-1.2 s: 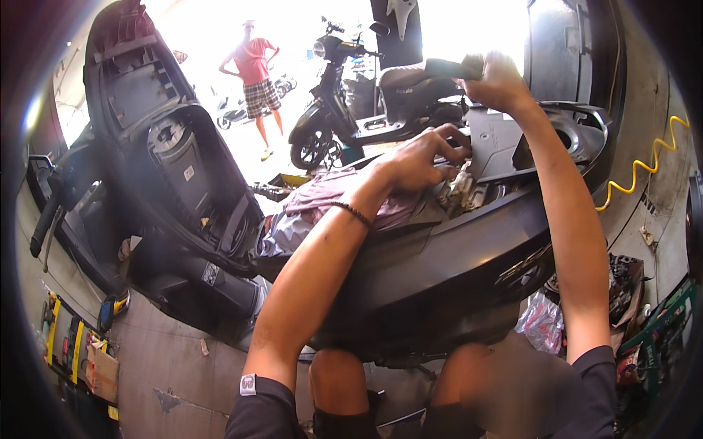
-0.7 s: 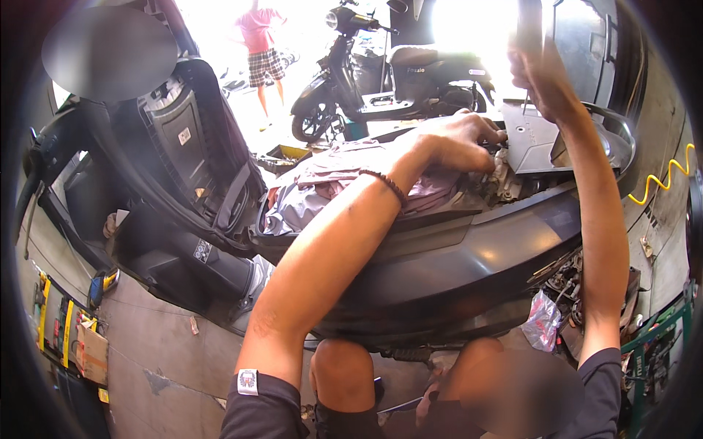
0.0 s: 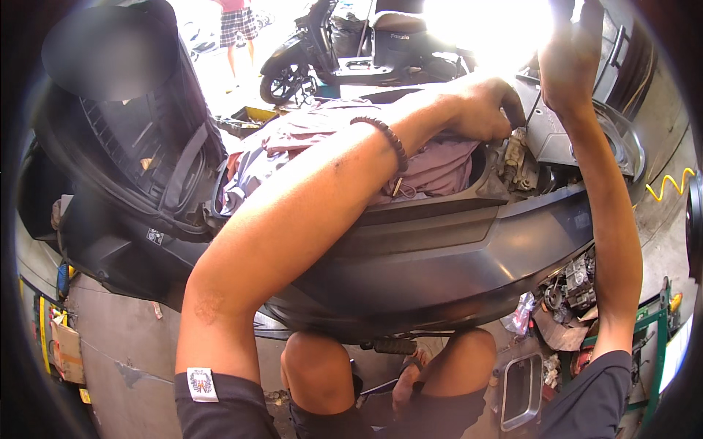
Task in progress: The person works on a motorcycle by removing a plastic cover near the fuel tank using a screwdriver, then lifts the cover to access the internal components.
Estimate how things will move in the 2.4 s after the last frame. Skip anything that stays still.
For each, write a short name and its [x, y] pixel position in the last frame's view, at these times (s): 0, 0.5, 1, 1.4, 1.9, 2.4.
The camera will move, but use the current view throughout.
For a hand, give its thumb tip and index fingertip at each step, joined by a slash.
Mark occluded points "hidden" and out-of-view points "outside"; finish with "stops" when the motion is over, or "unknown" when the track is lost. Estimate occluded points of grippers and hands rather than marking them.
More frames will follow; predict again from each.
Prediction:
screwdriver with dark green handle: [558, 38] [561, 46] hidden hidden hidden [629, 319]
left hand: [499, 132]/[515, 126] [505, 126]/[510, 130] [478, 117]/[493, 118] [491, 113]/[498, 109] [267, 276]/[250, 258] [272, 297]/[264, 294]
right hand: [546, 30]/outside [551, 32]/[548, 9] [531, 36]/[524, 29] [502, 46]/[501, 44] [478, 59]/[456, 33] [584, 280]/[605, 263]

